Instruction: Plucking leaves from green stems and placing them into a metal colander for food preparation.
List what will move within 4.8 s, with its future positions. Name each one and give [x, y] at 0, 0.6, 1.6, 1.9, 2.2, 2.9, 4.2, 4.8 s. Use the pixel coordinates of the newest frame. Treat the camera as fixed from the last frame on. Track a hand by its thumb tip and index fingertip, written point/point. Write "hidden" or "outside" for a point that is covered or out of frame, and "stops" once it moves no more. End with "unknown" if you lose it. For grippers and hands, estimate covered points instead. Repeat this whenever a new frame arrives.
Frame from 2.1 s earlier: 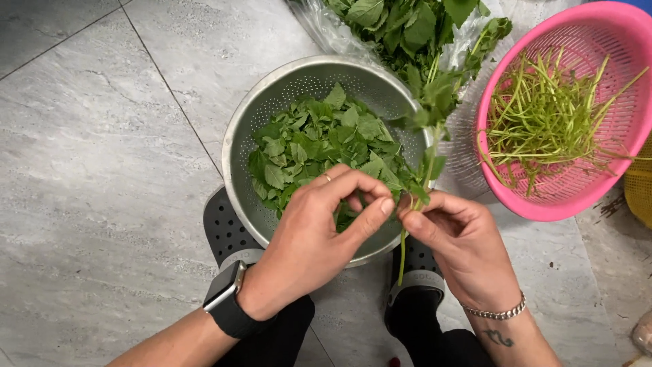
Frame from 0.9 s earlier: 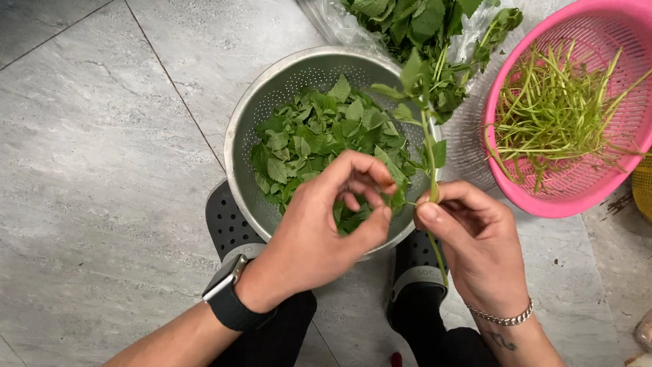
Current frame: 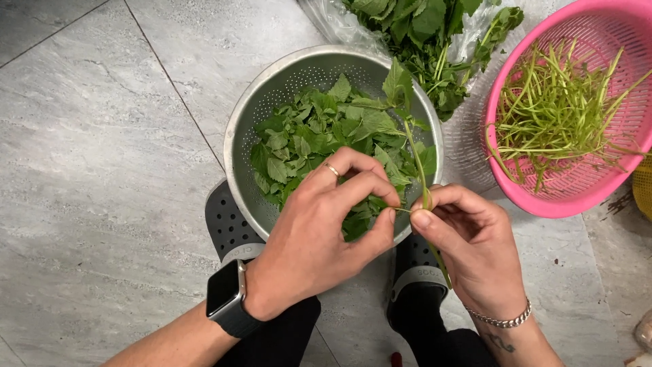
leafy green herb stem: [424, 189] [417, 193] [420, 194] [415, 194] [408, 199] [405, 198] [406, 206] [417, 198]
left hand: [387, 221]/[390, 208] [374, 200]/[381, 192] [386, 213]/[382, 200] [384, 210]/[378, 202] [375, 194]/[371, 195] [403, 233]/[400, 223] [379, 212]/[384, 204] [366, 208]/[375, 188]
right hand: [419, 224]/[422, 208] [413, 228]/[415, 215] [418, 230]/[415, 222] [413, 233]/[409, 226] [405, 240]/[403, 232] [410, 226]/[408, 195] [408, 228]/[411, 214] [418, 217]/[418, 204]

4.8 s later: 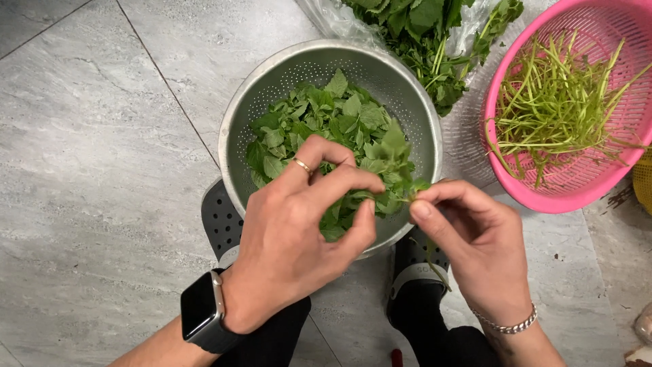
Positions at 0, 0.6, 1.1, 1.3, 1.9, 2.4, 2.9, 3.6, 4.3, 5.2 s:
leafy green herb stem: [416, 196] [414, 199] [409, 196] [417, 190] [393, 209] [389, 214] [421, 195] [406, 212] [395, 218] [413, 207]
left hand: [364, 207]/[372, 186] [371, 204]/[374, 194] [368, 201]/[371, 191] [362, 195]/[364, 179] [379, 218]/[378, 199] [373, 216]/[373, 208] [345, 193]/[356, 172] [380, 205]/[387, 197] [373, 202]/[377, 197] [370, 207]/[368, 201]
right hand: [417, 215]/[417, 202] [420, 213]/[419, 201] [413, 214]/[415, 197] [421, 209]/[422, 192] [402, 222]/[399, 208] [398, 228]/[398, 213] [428, 204]/[424, 193] [420, 223]/[414, 214] [402, 232]/[400, 223] [423, 213]/[417, 213]

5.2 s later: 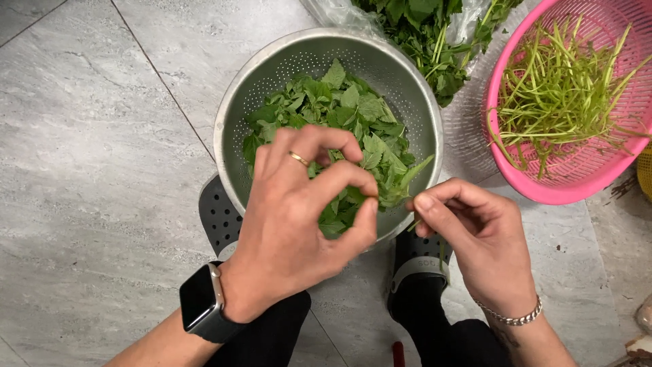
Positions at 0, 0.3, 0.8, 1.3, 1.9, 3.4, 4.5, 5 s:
leafy green herb stem: [412, 202] [415, 199] [411, 205] [416, 203] [398, 215] [393, 213] [399, 215] [400, 215]
left hand: [367, 203]/[365, 198] [381, 210]/[379, 197] [378, 213]/[376, 206] [361, 215]/[362, 206] [382, 227]/[379, 208] [376, 224]/[379, 211] [382, 233]/[382, 214] [385, 230]/[385, 216]
right hand: [422, 208]/[416, 208] [428, 206]/[421, 209] [421, 211]/[411, 216] [428, 209]/[421, 213] [407, 227]/[409, 230] [406, 229]/[406, 224] [409, 226]/[408, 228] [409, 223]/[406, 225]

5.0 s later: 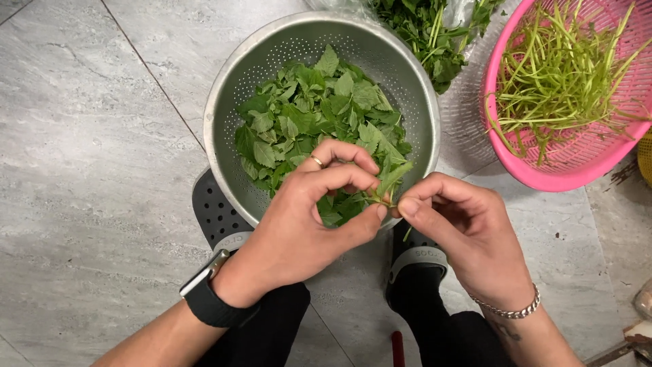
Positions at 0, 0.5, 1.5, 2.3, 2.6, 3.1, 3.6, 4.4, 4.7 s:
leafy green herb stem: [394, 205] [399, 205] [394, 207] [427, 196] [607, 90] hidden hidden hidden hidden
left hand: [379, 220]/[379, 207] [381, 217]/[386, 202] [374, 215]/[370, 201] [357, 185]/[347, 158] [344, 218]/[340, 170] [347, 252]/[349, 228] [345, 254]/[351, 232] [353, 254]/[356, 229] [355, 257]/[361, 232]
right hand: [405, 213]/[401, 215] [412, 207]/[406, 221] [403, 216]/[406, 223] [434, 197]/[434, 192] [617, 94]/[620, 89] [526, 55]/[528, 35] [410, 86]/[414, 90] [466, 64]/[478, 35] [436, 88]/[441, 63]

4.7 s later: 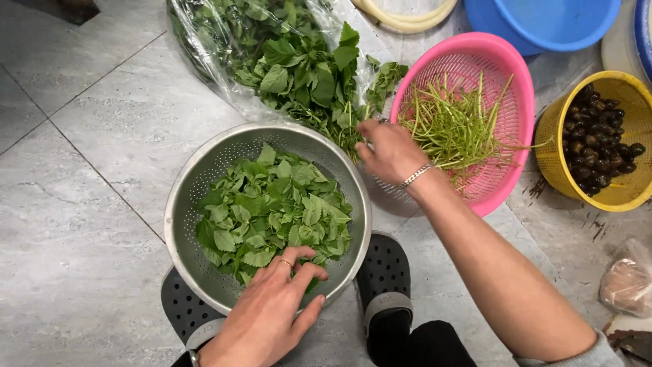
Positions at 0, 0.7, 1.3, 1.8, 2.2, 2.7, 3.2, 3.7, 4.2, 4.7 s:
leafy green herb stem: [377, 94] [376, 94] [373, 96] [379, 128] [342, 202] [325, 214] [342, 210] [335, 222] stops
left hand: [317, 303]/[319, 278] [315, 300]/[319, 276] [318, 301]/[320, 277] [313, 285]/[316, 265] [312, 249]/[309, 240] [324, 253]/[324, 246] [321, 253]/[317, 245] [321, 258]/[313, 235] [314, 264]/[307, 254] [311, 262]/[305, 256]
right hand: [357, 147]/[358, 127] [340, 120]/[358, 109] [346, 107]/[360, 100] [388, 158]/[393, 134] [358, 239]/[357, 220] [344, 256]/[346, 235] [350, 254]/[357, 220] [350, 263]/[357, 224] [356, 259]/[365, 217] [353, 264]/[362, 224]

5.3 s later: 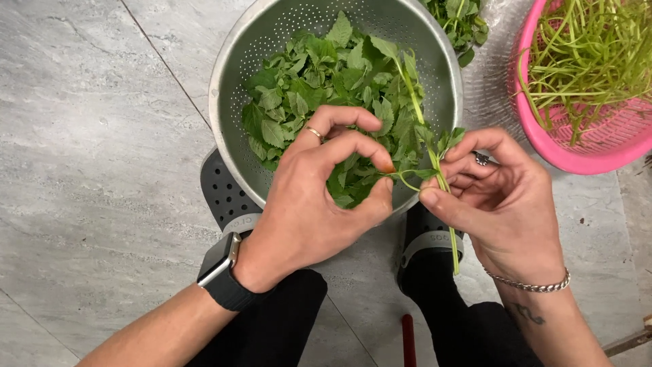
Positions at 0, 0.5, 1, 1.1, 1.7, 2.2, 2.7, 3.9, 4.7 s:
leafy green herb stem: [432, 153] [426, 153] [430, 143] [429, 143] [429, 142] [432, 138] [411, 147] [410, 160] [402, 163]
left hand: [384, 193]/[381, 180] [378, 186]/[379, 177] [389, 190]/[399, 158] [393, 190]/[401, 164] [391, 188]/[388, 176] [379, 172]/[378, 167] [405, 187]/[396, 165] [384, 178]/[393, 126] [381, 174]/[380, 166]
right hand: [427, 201]/[451, 155] [423, 203]/[446, 156] [424, 202]/[449, 147] [425, 203]/[450, 147] [424, 199]/[447, 143] [425, 196]/[452, 141] [410, 206]/[429, 160] [417, 188]/[423, 174] [410, 196]/[416, 182]

